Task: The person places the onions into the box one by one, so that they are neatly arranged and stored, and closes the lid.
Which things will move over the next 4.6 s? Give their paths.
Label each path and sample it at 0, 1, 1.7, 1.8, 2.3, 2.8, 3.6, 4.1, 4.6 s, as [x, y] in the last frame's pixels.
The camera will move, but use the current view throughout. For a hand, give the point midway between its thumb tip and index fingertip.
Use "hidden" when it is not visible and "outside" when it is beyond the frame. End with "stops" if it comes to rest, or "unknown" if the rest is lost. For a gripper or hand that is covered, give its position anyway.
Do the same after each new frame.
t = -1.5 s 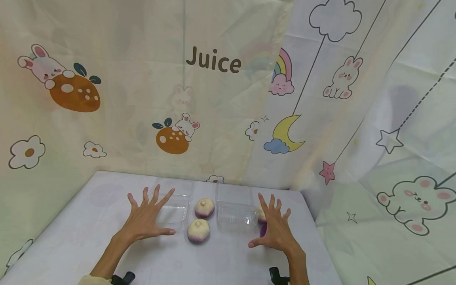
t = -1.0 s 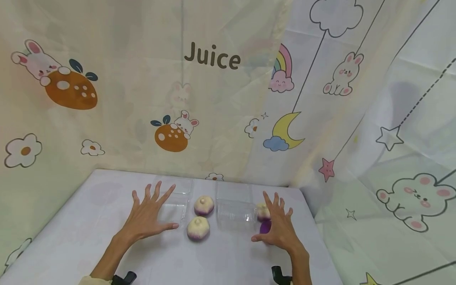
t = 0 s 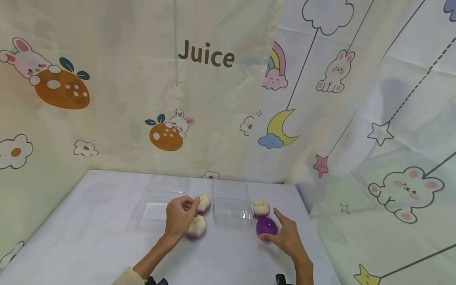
left hand: [199, 204] [214, 204] [215, 204] [215, 205] [216, 211] [216, 217] [215, 222] stops

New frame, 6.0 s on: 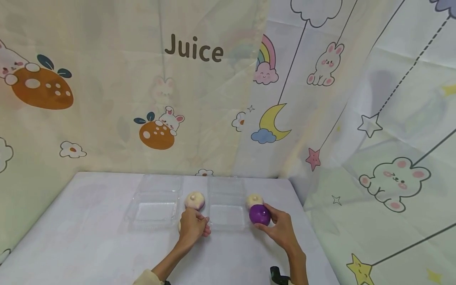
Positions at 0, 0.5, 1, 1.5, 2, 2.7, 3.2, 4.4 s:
purple onion: [260, 215] [257, 213] [255, 212] [250, 211] [247, 211] [244, 211] [243, 212] [234, 213]
right hand: [261, 216] [258, 214] [256, 213] [251, 212] [248, 212] [244, 213] [243, 213] [234, 214]

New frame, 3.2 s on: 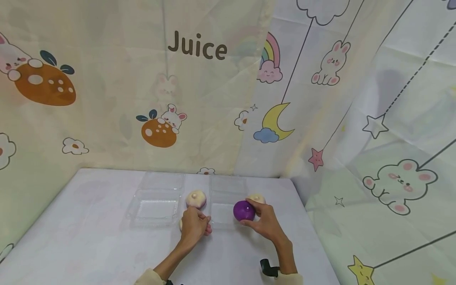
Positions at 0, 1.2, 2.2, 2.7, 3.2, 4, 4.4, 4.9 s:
purple onion: [244, 211] [235, 212] [226, 211] [223, 211] stops
right hand: [244, 213] [235, 213] [225, 212] [223, 213] stops

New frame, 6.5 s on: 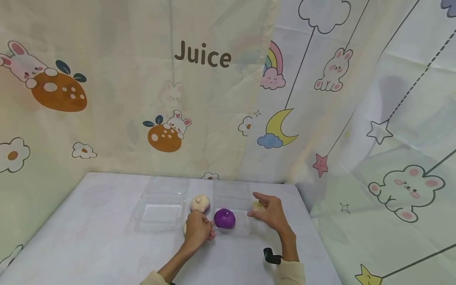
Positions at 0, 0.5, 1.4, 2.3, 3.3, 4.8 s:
right hand: [252, 205] [261, 204] [265, 207] [263, 209] [264, 209] [268, 207]

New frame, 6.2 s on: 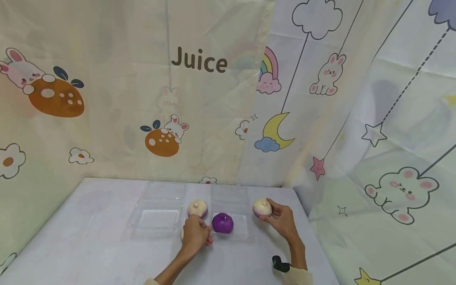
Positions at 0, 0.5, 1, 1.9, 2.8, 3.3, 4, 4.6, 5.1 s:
cream and purple onion: [262, 209] [260, 208] [257, 209] [249, 213] [245, 216] [244, 218] [243, 219] stops
right hand: [265, 210] [263, 209] [259, 209] [251, 214] [247, 217] [245, 218] [243, 221] stops

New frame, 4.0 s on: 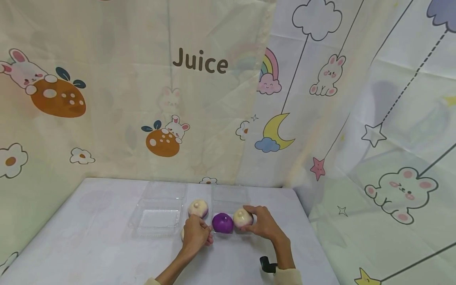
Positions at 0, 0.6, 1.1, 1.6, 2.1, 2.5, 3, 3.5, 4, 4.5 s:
right hand: [243, 221] [243, 223] [242, 224] [242, 225] [241, 224] [242, 217] [254, 198] [257, 199] [254, 197] [256, 194]

